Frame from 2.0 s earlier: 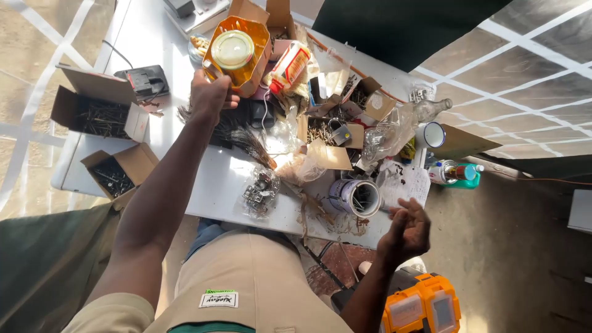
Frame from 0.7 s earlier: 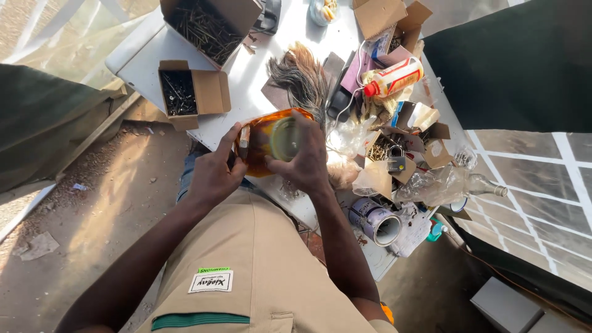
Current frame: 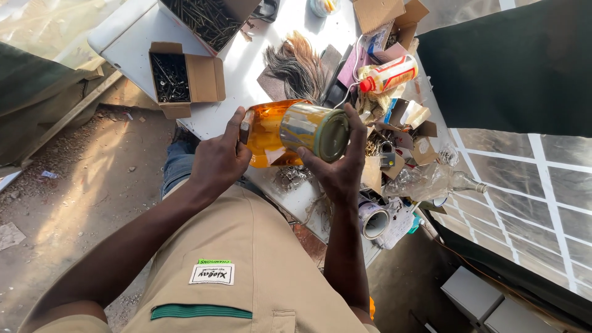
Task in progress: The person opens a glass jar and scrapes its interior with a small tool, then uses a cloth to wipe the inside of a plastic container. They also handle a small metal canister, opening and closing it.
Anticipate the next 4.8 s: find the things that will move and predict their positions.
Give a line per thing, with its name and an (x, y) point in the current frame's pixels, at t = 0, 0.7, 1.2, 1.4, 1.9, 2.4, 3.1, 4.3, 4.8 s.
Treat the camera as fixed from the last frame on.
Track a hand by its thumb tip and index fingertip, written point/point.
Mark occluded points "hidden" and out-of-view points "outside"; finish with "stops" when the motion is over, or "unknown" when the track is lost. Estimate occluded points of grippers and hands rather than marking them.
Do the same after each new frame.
orange-coated plastic container: (273, 134) (284, 132) (283, 122) stops
paint-streaked metal can: (314, 131) (360, 137) (357, 143) (364, 149) (406, 172) (394, 229) (387, 301) (485, 137) (462, 129)
wide paintbrush: (245, 128) (254, 114) (254, 107) stops
left hand: (242, 146)/(242, 110) (248, 135)/(248, 101) (312, 169)/(310, 147) (316, 165)/(317, 165) (314, 154)/(315, 150) (288, 158)/(304, 139) (340, 207)/(340, 204) (355, 197)/(354, 193) (352, 187)/(351, 184)
right hand: (298, 150)/(350, 103) (333, 155)/(411, 112) (334, 156)/(407, 121) (341, 161)/(414, 130) (382, 187)/(460, 163) (373, 237)/(437, 229) (382, 294)/(412, 314) (469, 144)/(506, 129) (457, 141)/(487, 117)

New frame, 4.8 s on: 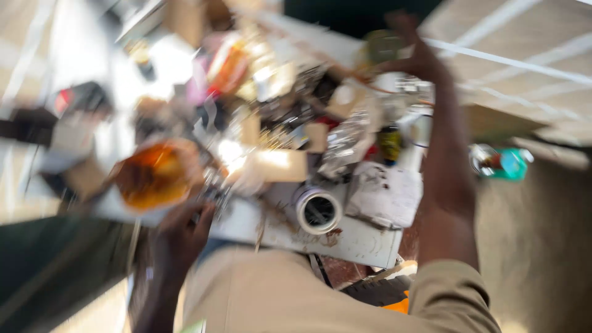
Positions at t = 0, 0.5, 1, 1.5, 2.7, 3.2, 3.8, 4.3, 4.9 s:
orange-coated plastic container: (157, 174) (157, 174) (163, 172) (150, 178) (95, 180) (95, 180) (130, 175) (120, 179) (109, 190)
wide paintbrush: (122, 176) (122, 176) (127, 179) (140, 173) (99, 175) (99, 113) (98, 69) stops
left hand: (206, 205)/(206, 202) (122, 192)/(114, 197) (117, 200)/(122, 192) (111, 197)/(120, 186) (77, 191)/(96, 199) (59, 189)/(77, 180) (94, 191)/(94, 184) (63, 169)/(98, 143) (48, 184)/(88, 144)
right hand: (385, 67)/(405, 15) (386, 155)/(382, 165) (88, 185)/(112, 179) (113, 175)/(124, 166) (89, 208)/(58, 199) (83, 138)/(99, 136) (106, 127)/(114, 109) (151, 165)/(154, 158) (140, 192)/(131, 173)

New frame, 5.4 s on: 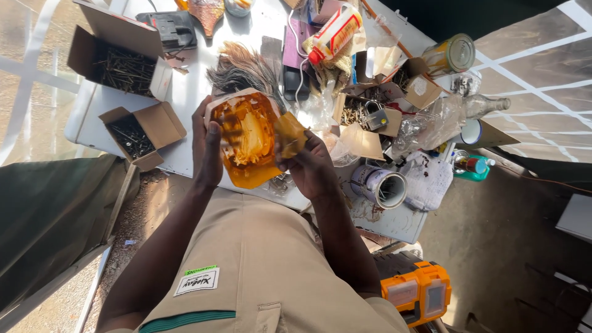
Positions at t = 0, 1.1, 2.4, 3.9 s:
orange-coated plastic container: (245, 137) (231, 136) (234, 144) (246, 144)
peeled orange paint piece: (290, 133) (292, 119) (278, 114) (217, 26)
left hand: (216, 124)/(210, 95) (182, 132)/(197, 115) (194, 135)/(191, 122) (212, 143)/(218, 126)
right hand: (289, 149)/(281, 133) (283, 127)/(285, 120) (276, 127)/(272, 121) (223, 124)/(225, 127)

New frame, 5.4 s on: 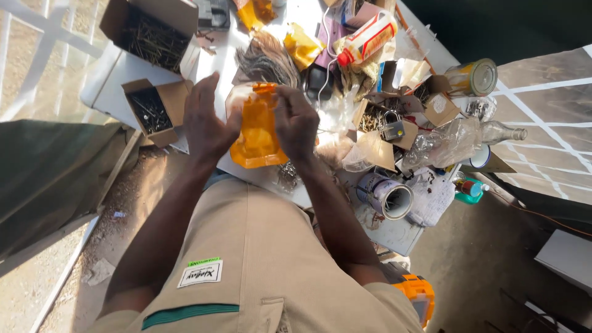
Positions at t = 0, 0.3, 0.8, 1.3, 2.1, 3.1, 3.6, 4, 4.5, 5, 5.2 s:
orange-coated plastic container: (256, 127) (270, 135) (276, 133) (277, 133) (271, 127) (265, 125) (268, 124) (267, 124) (268, 124) (268, 123) (273, 125)
large peeled orange paint piece: hidden hidden hidden hidden (320, 138) (351, 62) (361, 95) (314, 68) (322, 102) (317, 104) (317, 104)
left hand: (235, 109)/(218, 74) (235, 107)/(243, 96) (237, 114)/(245, 102) (235, 117)/(242, 103) (232, 115)/(232, 98) (313, 131)/(297, 120) (316, 134)/(307, 135) (306, 141)/(306, 133) (310, 135)/(306, 139) (303, 131)/(301, 131) (302, 113)/(303, 109)
right hand: (282, 93)/(276, 90) (253, 105)/(260, 105) (255, 105)/(259, 108) (253, 106)/(259, 110) (325, 151)/(324, 155) (371, 83)/(367, 69) (366, 108)/(364, 93) (325, 74)/(325, 68) (333, 108)/(360, 86) (307, 139)/(312, 127) (301, 144)/(317, 125)

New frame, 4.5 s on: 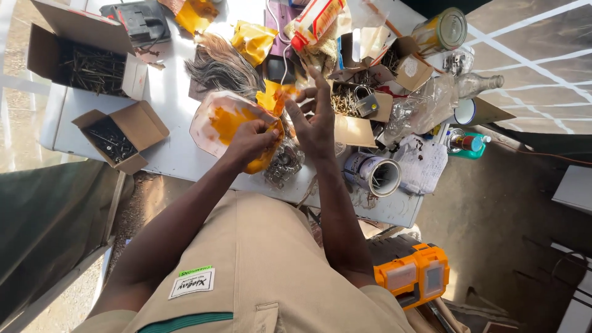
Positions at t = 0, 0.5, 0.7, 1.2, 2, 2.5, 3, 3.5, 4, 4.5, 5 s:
orange-coated plastic container: (233, 130) (232, 129) (235, 130) (235, 140) (238, 150) (240, 149) (250, 156) (238, 159) (228, 174) (230, 176) (223, 168)
small orange paint scrap: hidden hidden hidden hidden hidden (208, 104) (234, 87) (241, 90) stops
left hand: (279, 132)/(277, 136) (268, 129)/(267, 130) (261, 112)/(262, 107) (228, 68)/(227, 61) (191, 102)/(217, 112) (212, 107)/(210, 102) (229, 80)/(231, 74) (236, 105)/(251, 126) (230, 131)/(249, 139) (232, 131)/(246, 143) (218, 125)/(238, 135)
right hand: (289, 101)/(312, 71) (275, 136)/(279, 123) (268, 143)/(282, 120) (279, 143)/(278, 125) (278, 110)/(268, 96) (285, 118)/(277, 105) (297, 129)/(291, 116) (283, 126)/(276, 116) (245, 150)/(245, 137) (251, 158)/(250, 153) (255, 149)/(256, 155)

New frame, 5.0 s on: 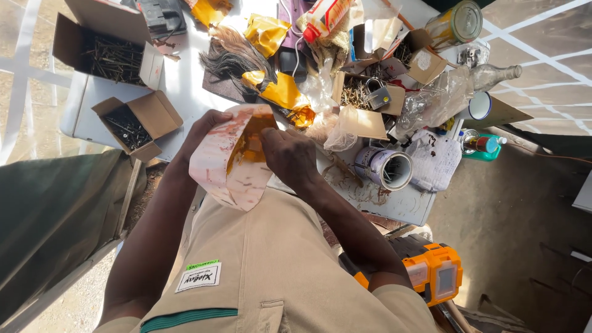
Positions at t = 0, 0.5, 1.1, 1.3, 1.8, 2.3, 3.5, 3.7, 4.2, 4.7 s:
orange-coated plastic container: (234, 155) (239, 156) (238, 149) (237, 140) (226, 130) (238, 146) (242, 154) stops
peeled amber paint strip: (256, 143) (257, 147) (259, 140) (257, 150) (302, 81) (308, 63) stops
left hand: (230, 112)/(250, 123) (237, 115)/(254, 128) (234, 105)/(256, 112) (227, 99)/(247, 103) (192, 104)/(215, 95) (203, 122)/(225, 106) (214, 125)/(227, 122) (219, 125)/(238, 118) (215, 121)/(238, 116) (209, 123)/(227, 120)
right hand: (266, 137)/(267, 143) (261, 118)/(264, 122) (261, 159)/(261, 156) (255, 176)/(254, 173) (332, 81)/(334, 82) (230, 121)/(229, 104) (244, 118)/(252, 124) (247, 118)/(250, 122) (266, 143)/(263, 140) (248, 126)/(243, 124)

